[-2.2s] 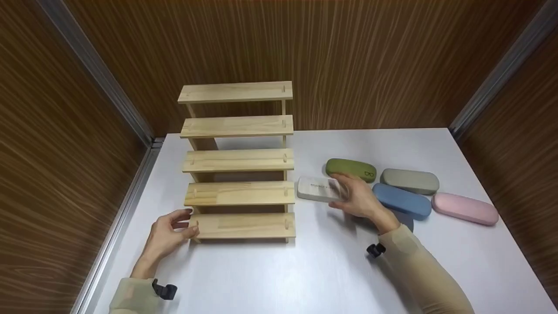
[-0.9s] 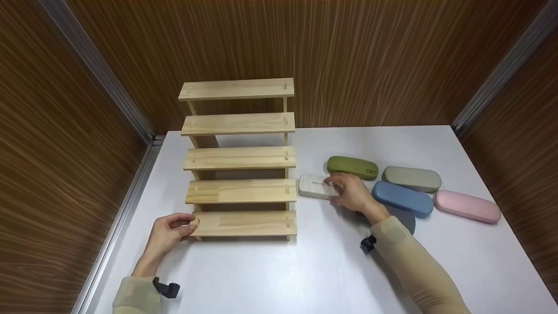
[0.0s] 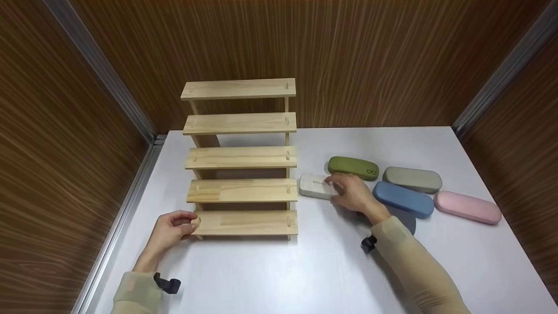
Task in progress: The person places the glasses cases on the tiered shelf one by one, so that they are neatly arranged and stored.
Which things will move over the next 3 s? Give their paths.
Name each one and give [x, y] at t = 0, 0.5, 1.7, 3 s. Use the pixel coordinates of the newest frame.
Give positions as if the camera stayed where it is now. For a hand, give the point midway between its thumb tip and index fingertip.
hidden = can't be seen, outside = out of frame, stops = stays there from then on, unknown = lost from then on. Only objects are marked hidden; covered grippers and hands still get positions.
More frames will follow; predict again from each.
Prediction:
white glasses case: [323, 187] [325, 183] [337, 161] [315, 131]
right hand: [333, 187] [338, 181] [351, 161] [328, 132]

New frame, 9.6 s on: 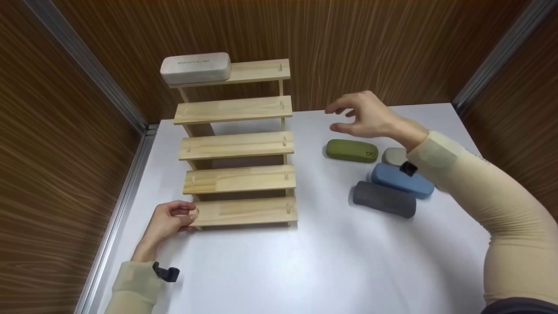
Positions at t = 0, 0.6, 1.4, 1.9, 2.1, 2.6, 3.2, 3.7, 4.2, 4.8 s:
olive green glasses case: [351, 151] [351, 151] [351, 151] [351, 150] [350, 150] [350, 150] [347, 149] [345, 142] [345, 133] [341, 116]
right hand: [333, 119] [356, 142] [360, 150] [358, 151] [357, 151] [357, 150] [354, 149] [354, 144] [355, 133] [353, 117]

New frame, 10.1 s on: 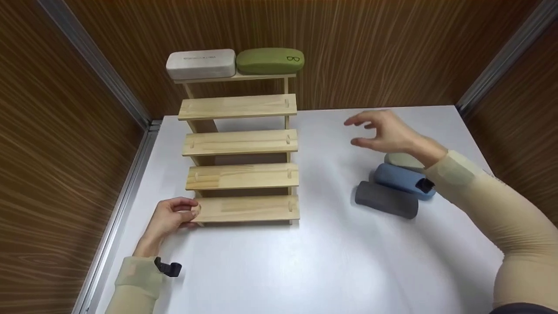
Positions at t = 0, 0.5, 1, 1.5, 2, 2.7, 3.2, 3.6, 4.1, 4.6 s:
dark grey glasses case: [386, 200] [386, 200] [386, 200] [386, 199] [386, 199] [381, 198] [375, 187] [364, 175] [340, 160] [316, 144]
right hand: [353, 131] [367, 160] [378, 187] [379, 194] [378, 197] [373, 194] [367, 181] [356, 171] [331, 158] [305, 141]

